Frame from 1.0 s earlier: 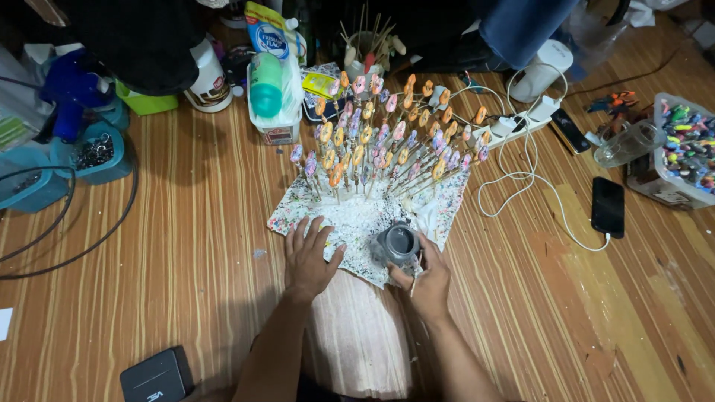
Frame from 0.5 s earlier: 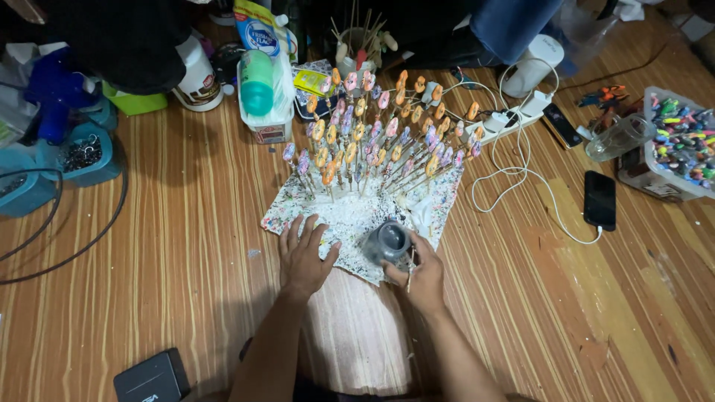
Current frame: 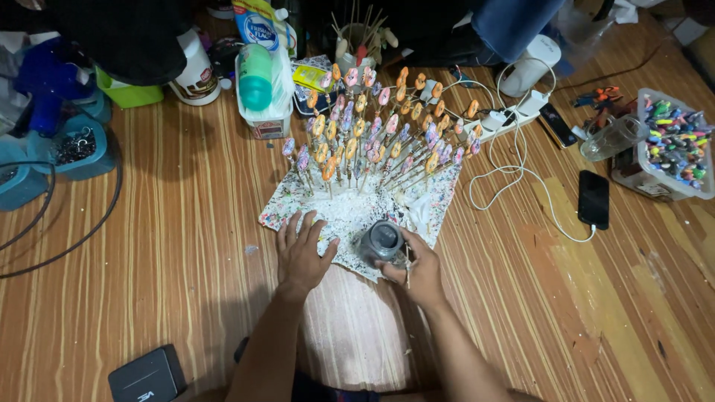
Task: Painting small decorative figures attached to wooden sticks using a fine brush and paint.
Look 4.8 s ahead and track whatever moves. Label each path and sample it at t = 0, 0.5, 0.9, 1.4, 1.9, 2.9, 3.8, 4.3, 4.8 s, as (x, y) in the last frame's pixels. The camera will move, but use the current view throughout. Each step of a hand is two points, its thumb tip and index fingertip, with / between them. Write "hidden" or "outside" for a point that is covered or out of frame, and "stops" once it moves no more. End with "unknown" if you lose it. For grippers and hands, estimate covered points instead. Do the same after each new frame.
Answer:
small jar of dark gray paint: (382, 241) (386, 238) (378, 243) (374, 245) (373, 243) (376, 265) stops
thin wooden paintbrush: (408, 267) (411, 265) (402, 267) (396, 271) (397, 269) outside outside outside outside
left hand: (338, 240)/(324, 223) (339, 239)/(325, 223) (339, 239)/(325, 222) (339, 238)/(325, 222) (339, 238)/(324, 221) (438, 311)/(432, 300) outside outside outside/(567, 396)
right hand: (375, 264)/(396, 228) (380, 263)/(401, 227) (369, 264)/(390, 228) (367, 270)/(385, 231) (367, 270)/(388, 228) outside/(546, 385) outside outside outside

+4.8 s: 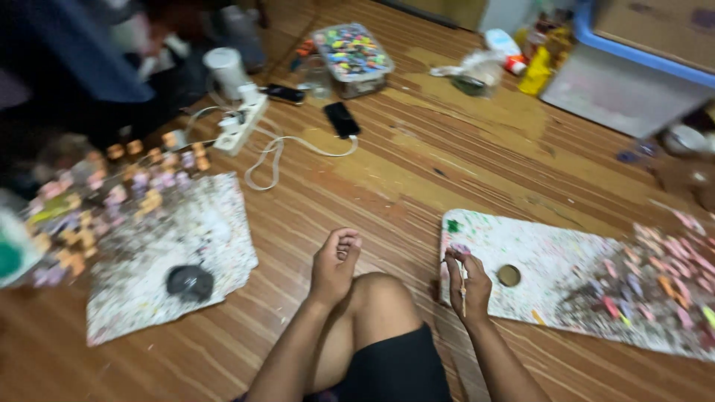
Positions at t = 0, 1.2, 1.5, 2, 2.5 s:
thin wooden paintbrush: (463, 294) (205, 272) (230, 215) (220, 216) (210, 216)
pink-purple figure on a stick: (460, 251) (137, 257) (75, 264) (80, 262) (100, 260)
left hand: (359, 244)/(356, 234) (140, 270)/(139, 259) (93, 273)/(101, 265) (96, 272)/(105, 265) (127, 270)/(122, 260)
right hand: (448, 258)/(446, 256) (169, 268)/(158, 256) (201, 229)/(194, 239) (199, 248)/(197, 246) (200, 229)/(188, 245)

